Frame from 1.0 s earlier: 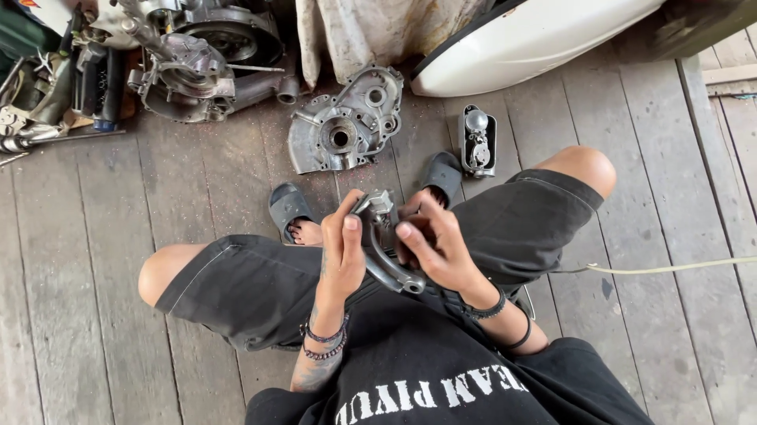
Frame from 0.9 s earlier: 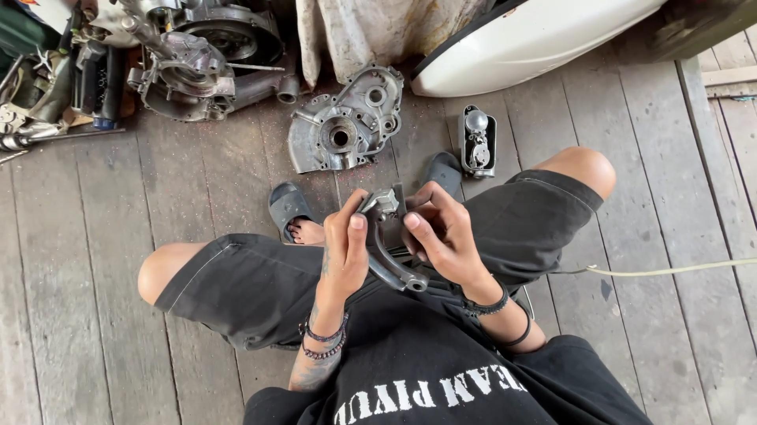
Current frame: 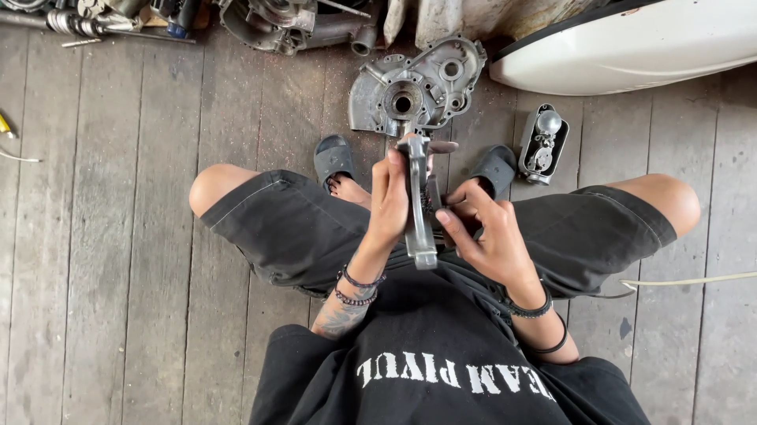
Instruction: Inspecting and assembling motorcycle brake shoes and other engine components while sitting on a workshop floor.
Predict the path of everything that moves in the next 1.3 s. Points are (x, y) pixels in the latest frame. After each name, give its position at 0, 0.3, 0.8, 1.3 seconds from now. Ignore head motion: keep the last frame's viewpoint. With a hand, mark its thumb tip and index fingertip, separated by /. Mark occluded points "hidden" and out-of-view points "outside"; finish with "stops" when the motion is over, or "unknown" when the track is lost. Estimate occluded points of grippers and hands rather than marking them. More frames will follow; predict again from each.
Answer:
curved metal brake shoe: (418, 203) (413, 209) (368, 243) (345, 297)
dark piece of sandpaper: (436, 203) (429, 203) (389, 225) (368, 278)
left hand: (387, 147)/(450, 155) (390, 152)/(442, 163) (332, 197)/(382, 184) (293, 280)/(336, 258)
right hand: (440, 210)/(447, 207) (428, 201)/(438, 196) (394, 238)/(401, 236) (383, 290)/(389, 285)

